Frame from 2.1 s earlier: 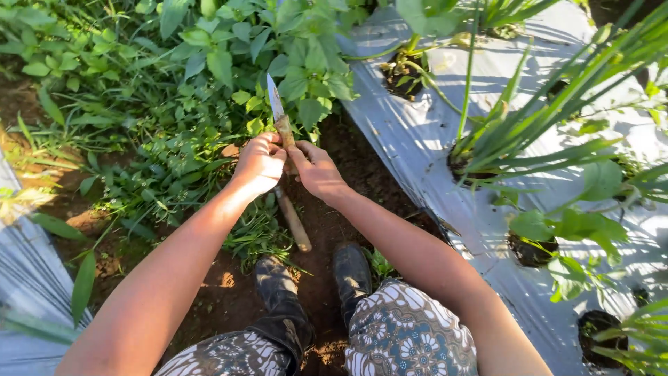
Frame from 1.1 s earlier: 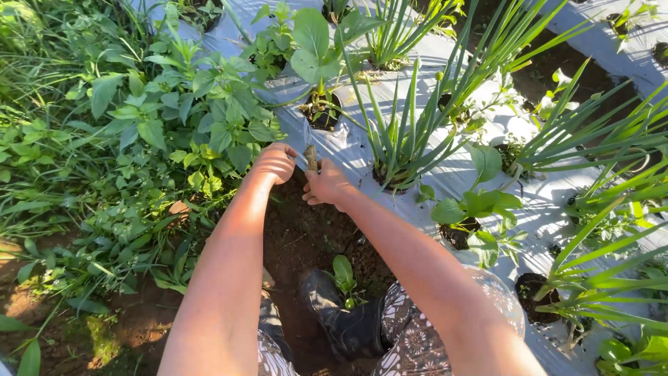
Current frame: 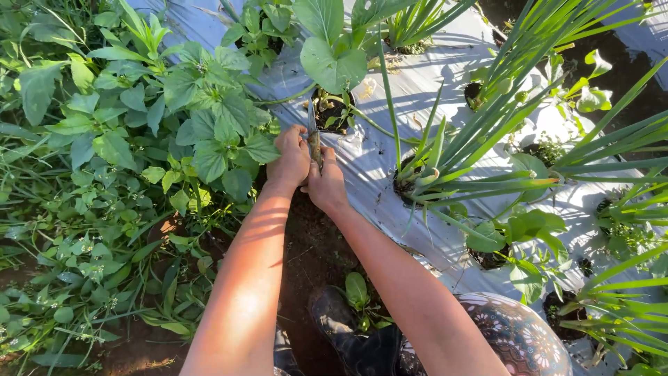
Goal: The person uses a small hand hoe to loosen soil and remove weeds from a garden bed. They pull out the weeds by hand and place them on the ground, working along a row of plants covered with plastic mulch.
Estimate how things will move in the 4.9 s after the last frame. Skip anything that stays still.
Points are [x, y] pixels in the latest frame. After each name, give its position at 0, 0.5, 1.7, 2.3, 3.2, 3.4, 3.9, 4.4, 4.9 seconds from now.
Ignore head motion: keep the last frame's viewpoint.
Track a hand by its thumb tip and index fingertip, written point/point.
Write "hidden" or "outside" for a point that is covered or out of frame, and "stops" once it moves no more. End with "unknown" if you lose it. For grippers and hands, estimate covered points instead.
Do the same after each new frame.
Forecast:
small knife with wooden handle: [314, 137] [326, 138] [331, 134] [336, 135] [338, 135] stops
bunch of wilted vegetable leaves with long stalks: [282, 100] [282, 100] [282, 100] [282, 100] [282, 100] [282, 100] [296, 115] [289, 98] [290, 98]
left hand: [304, 145]/[306, 136] [305, 134]/[307, 127] [303, 136]/[310, 129] [306, 131]/[313, 123] [320, 121]/[319, 113] [328, 114]/[321, 113] [289, 133]/[282, 126] [324, 126]/[319, 117] [306, 120]/[306, 121]
right hand: [315, 163]/[320, 150] [327, 162]/[334, 143] [337, 150]/[339, 136] [337, 154]/[341, 141] [339, 148]/[341, 133] [340, 151]/[341, 134] [343, 152]/[345, 137] [345, 153]/[347, 137] [345, 150]/[350, 129]

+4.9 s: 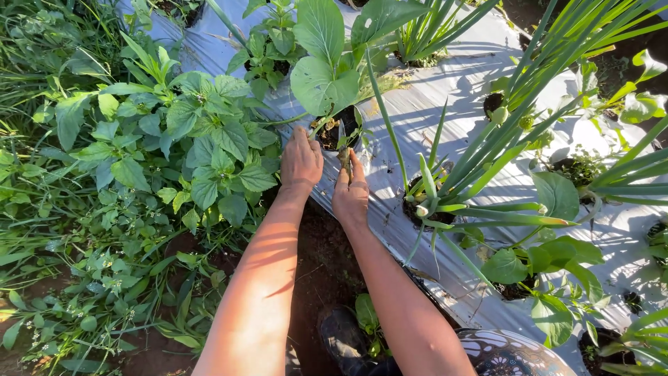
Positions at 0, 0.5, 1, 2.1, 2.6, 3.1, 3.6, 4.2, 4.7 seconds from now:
small knife with wooden handle: [343, 150] [343, 153] [335, 147] [337, 138] [330, 125] [328, 127] [325, 130] [333, 142] [332, 140]
bunch of wilted vegetable leaves with long stalks: [287, 120] [288, 123] [297, 106] [293, 100] [296, 109] [296, 108] [295, 107] [298, 109] [303, 111]
left hand: [307, 139]/[308, 140] [289, 153]/[285, 143] [301, 150]/[288, 116] [296, 120]/[294, 120] [300, 124]/[297, 124] [297, 127]/[298, 127] [297, 130]/[298, 131] [303, 128]/[300, 126] [310, 127]/[313, 128]
right hand: [346, 169]/[352, 148] [343, 179]/[350, 156] [339, 168]/[343, 143] [335, 152]/[345, 127] [330, 146]/[341, 120] [328, 143]/[340, 118] [325, 149]/[336, 125] [339, 159]/[344, 144] [336, 157]/[342, 141]

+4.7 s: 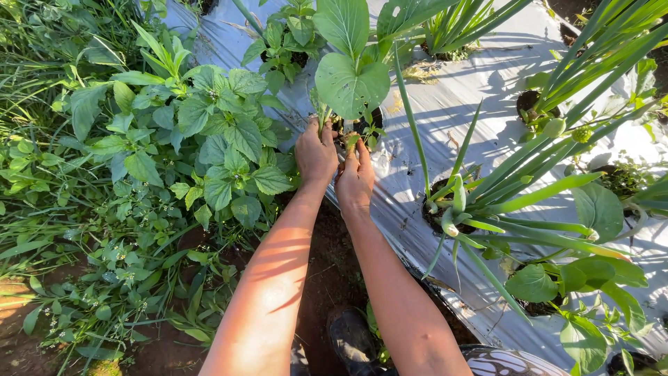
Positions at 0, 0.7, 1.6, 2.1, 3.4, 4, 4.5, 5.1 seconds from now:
small knife with wooden handle: [350, 138] [348, 135] [337, 131] [361, 143] [363, 147] [335, 154] [299, 197] [225, 261]
bunch of wilted vegetable leaves with long stalks: [320, 109] [321, 110] [314, 118] [335, 125] [323, 117] [316, 159] [283, 192] [193, 267]
left hand: [327, 124]/[330, 125] [326, 127]/[326, 121] [319, 124]/[317, 123] [341, 124]/[336, 118] [339, 130]/[334, 136] [320, 188]/[302, 172] [279, 214]/[274, 221] [203, 286]/[195, 273]
right hand: [353, 156]/[360, 139] [353, 152]/[357, 135] [341, 144]/[346, 125] [362, 159]/[364, 143] [363, 170]/[363, 159] [334, 174]/[334, 169] [297, 221]/[296, 221] [211, 287]/[236, 262]

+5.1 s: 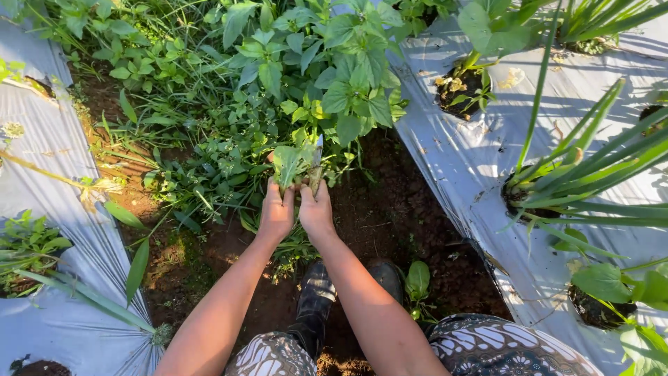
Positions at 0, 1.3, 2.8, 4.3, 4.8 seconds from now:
small knife with wooden handle: [316, 169] [295, 194] [350, 202] [367, 154] [374, 152]
bunch of wilted vegetable leaves with long stalks: [290, 165] [252, 207] [256, 211] hidden hidden
left hand: [291, 185]/[284, 176] [270, 204]/[267, 197] [318, 206]/[312, 202] [373, 148]/[377, 143] [381, 141]/[385, 136]
right hand: [302, 183]/[321, 176] [290, 206]/[305, 202] [350, 214]/[353, 209] [365, 164]/[371, 153] [374, 166]/[378, 156]

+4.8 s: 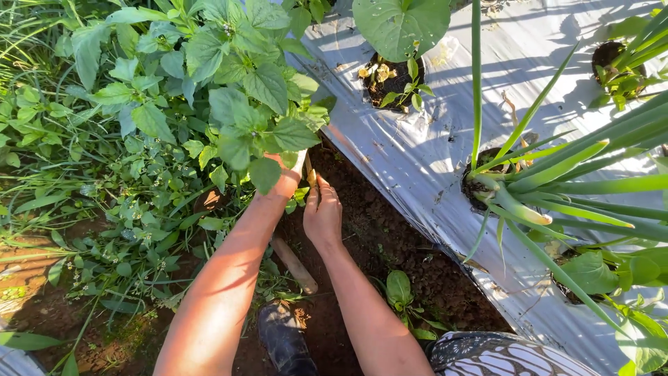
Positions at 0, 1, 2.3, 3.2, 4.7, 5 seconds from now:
small knife with wooden handle: [311, 174] [303, 169] hidden [301, 167] [298, 146] [293, 152]
broad-leaved weed stalk: [254, 136] [231, 154] [194, 146] [141, 199] [69, 261] [69, 261]
left hand: [316, 157]/[320, 149] [303, 153]/[308, 145] [281, 149]/[283, 147] [267, 157]/[264, 155] [264, 168]/[265, 170] [262, 171]/[263, 165]
right hand: [315, 192]/[317, 176] [305, 184]/[310, 163] [284, 181]/[283, 156] [302, 177]/[298, 160] [299, 153]/[298, 145] [297, 158]/[296, 151]

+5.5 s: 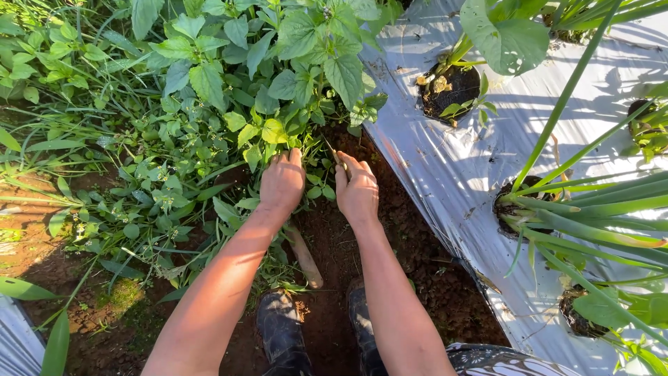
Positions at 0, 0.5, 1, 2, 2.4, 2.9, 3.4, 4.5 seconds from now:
small knife with wooden handle: [338, 160] [345, 161] [328, 179] [340, 181] [335, 197] [344, 192] stops
small clump of thin weeds: [316, 175] [316, 175] [316, 175] [316, 175] [314, 165] [320, 161] stops
left hand: [298, 166]/[294, 156] [298, 168]/[290, 157] [300, 162]/[288, 165] [269, 190]/[263, 181] [330, 175]/[303, 172] [321, 175]/[316, 184] stops
right hand: [340, 168]/[339, 154] [349, 170]/[347, 156] [330, 187]/[329, 172] [343, 195]/[344, 181] [338, 206]/[339, 193] [348, 204]/[350, 193] [350, 203]/[350, 191] [343, 199]/[344, 184]

